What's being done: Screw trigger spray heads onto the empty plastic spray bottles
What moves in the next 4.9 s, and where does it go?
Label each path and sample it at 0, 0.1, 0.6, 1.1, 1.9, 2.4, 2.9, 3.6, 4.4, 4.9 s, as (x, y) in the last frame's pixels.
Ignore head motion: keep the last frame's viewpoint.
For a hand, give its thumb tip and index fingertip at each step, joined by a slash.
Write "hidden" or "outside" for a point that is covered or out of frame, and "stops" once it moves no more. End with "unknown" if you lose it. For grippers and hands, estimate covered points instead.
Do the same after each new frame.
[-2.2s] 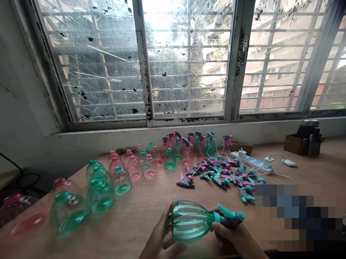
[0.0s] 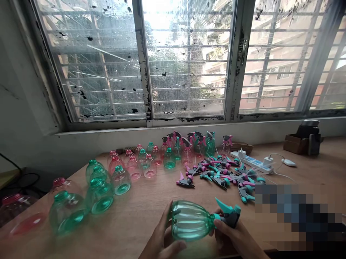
green ribbed plastic bottle: (190, 220) (190, 220) (191, 222) (192, 220) (193, 217) (193, 220) (193, 225) (193, 228) (187, 227) (187, 231)
teal and gray trigger spray head: (229, 217) (229, 217) (229, 216) (229, 214) (229, 212) (229, 212) (228, 212) (230, 215) (222, 216) (218, 208)
left hand: (183, 243)/(174, 201) (183, 244)/(176, 202) (183, 246)/(178, 203) (181, 239)/(174, 201) (181, 240)/(175, 205) (179, 236)/(175, 205) (186, 248)/(177, 204) (184, 257)/(177, 205) (185, 242)/(179, 211) outside/(178, 213)
right hand: (215, 217)/(213, 219) (215, 216)/(214, 222) (216, 213)/(214, 237) (215, 210)/(216, 235) (215, 207)/(217, 232) (215, 208)/(216, 233) (214, 209)/(217, 238) (214, 211)/(218, 236) (210, 224)/(208, 229) (210, 217)/(223, 241)

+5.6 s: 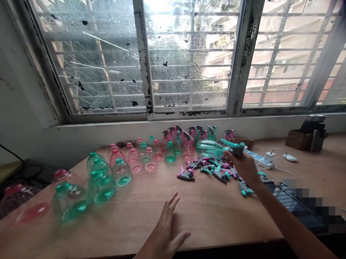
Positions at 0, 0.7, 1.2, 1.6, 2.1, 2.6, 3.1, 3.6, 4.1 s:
green ribbed plastic bottle: (209, 150) (203, 162) (204, 177) (204, 143) (196, 150) stops
teal and gray trigger spray head: (235, 149) (203, 144) (200, 157) (214, 130) (199, 136) stops
green ribbed plastic bottle: (170, 153) (170, 153) (170, 153) (170, 153) (170, 153) (170, 153) (170, 153) (172, 156) (167, 193)
teal and gray trigger spray head: (244, 188) (244, 188) (244, 188) (244, 188) (244, 188) (244, 188) (244, 188) (244, 189) (239, 204)
left hand: (184, 231)/(180, 198) (186, 240)/(188, 207) (186, 242)/(190, 210) (187, 245)/(191, 210) (188, 247)/(192, 215) (187, 248)/(192, 214) (177, 158)/(175, 150) (180, 147)/(178, 143) (172, 189)/(166, 168)
right hand: (225, 153)/(228, 160) (205, 144)/(207, 148) (197, 154)/(208, 157) (209, 131)/(212, 134) (198, 140)/(200, 138) (199, 146)/(200, 143) (211, 206)/(211, 206) (241, 197)/(244, 187) (235, 208)/(242, 210)

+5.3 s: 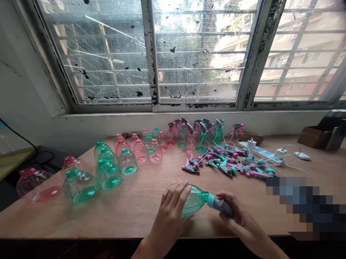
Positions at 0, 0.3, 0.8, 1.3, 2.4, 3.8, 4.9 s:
teal and gray trigger spray head: (221, 206) (222, 208) (225, 211) (227, 211) (227, 213) (229, 210) (229, 211)
left hand: (193, 210)/(193, 188) (192, 211)/(182, 181) (191, 210)/(181, 183) (185, 208)/(177, 180) (191, 216)/(177, 180) (188, 212)/(176, 181) (188, 214)/(175, 180)
right hand: (221, 213)/(216, 197) (212, 201)/(206, 195) (214, 202)/(213, 201) (213, 204)/(213, 203) (213, 208)/(212, 203) (214, 203)/(213, 201) (214, 205)/(212, 203)

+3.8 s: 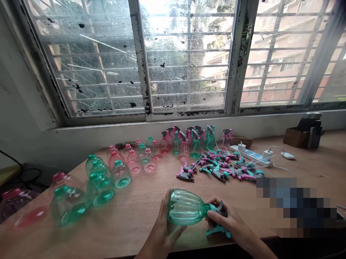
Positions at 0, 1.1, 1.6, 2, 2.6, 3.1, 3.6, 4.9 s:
left hand: (183, 223)/(170, 191) (183, 225)/(169, 191) (185, 228)/(171, 191) (186, 232)/(170, 191) (186, 228)/(170, 190) stops

